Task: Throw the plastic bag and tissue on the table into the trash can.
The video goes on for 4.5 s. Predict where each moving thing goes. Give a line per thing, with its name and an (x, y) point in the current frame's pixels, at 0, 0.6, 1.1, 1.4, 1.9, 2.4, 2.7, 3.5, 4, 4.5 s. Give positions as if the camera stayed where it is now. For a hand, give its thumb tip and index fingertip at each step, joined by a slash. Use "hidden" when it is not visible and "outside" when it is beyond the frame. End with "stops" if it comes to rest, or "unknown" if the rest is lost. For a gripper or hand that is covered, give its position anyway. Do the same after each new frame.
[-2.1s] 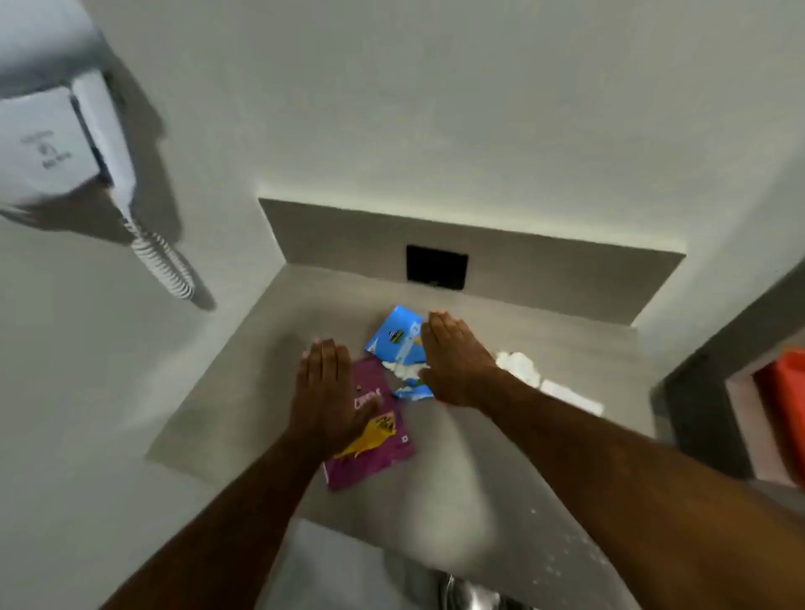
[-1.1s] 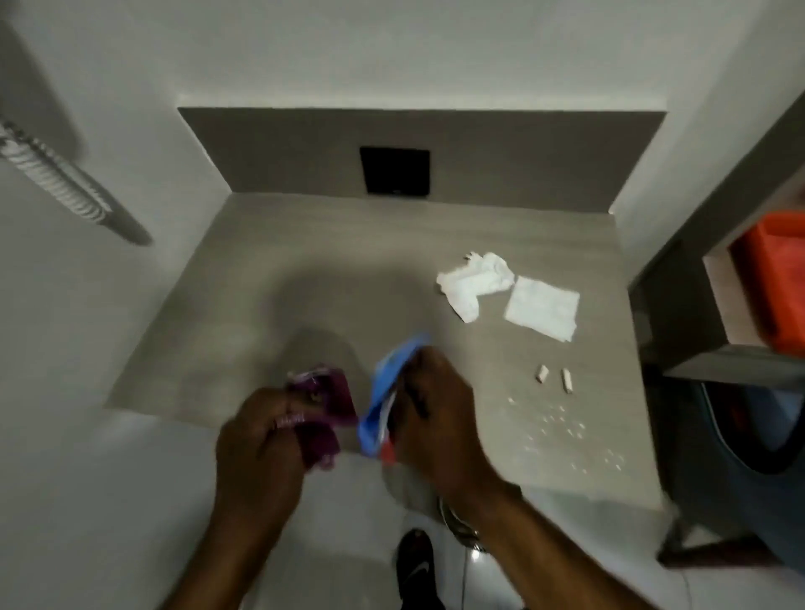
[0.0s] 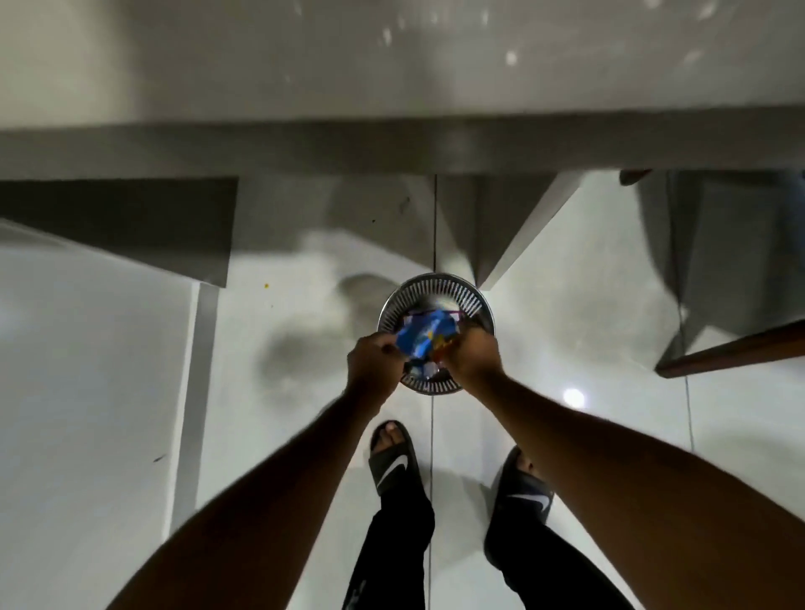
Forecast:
blue and red snack wrappers: (426, 335) (415, 317) stops
crumpled white tissue: outside outside outside hidden (414, 337) stops
flat white tissue: outside outside outside hidden (439, 339) stops
longer cigarette butt: outside outside outside outside outside outside outside (533, 111) hidden hidden

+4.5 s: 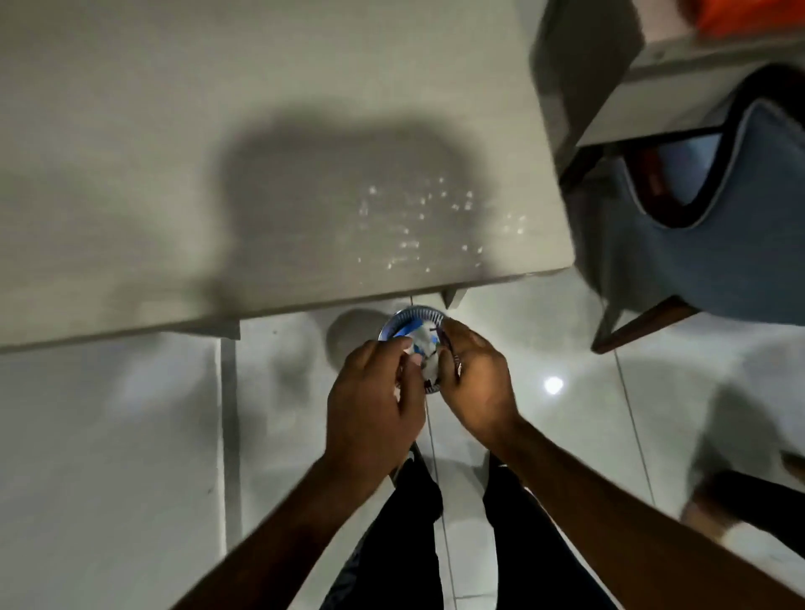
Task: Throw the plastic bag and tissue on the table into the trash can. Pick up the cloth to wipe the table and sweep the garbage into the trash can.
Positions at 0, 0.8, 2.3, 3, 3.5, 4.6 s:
red cleaning cloth: hidden outside (467, 365) (605, 120) (507, 364) (398, 369)
round metal trash can: (419, 347) (419, 347) (415, 347) (454, 375) (447, 372) (391, 397)
left hand: (410, 358)/(409, 345) (532, 30)/outside (414, 380)/(412, 385) (435, 433)/(410, 436) (442, 422)/(415, 423) (374, 414)/(365, 422)
right hand: (448, 346)/(440, 321) outside (471, 356)/(465, 346) (643, 100)/outside (485, 434)/(459, 402) (415, 372)/(400, 334)

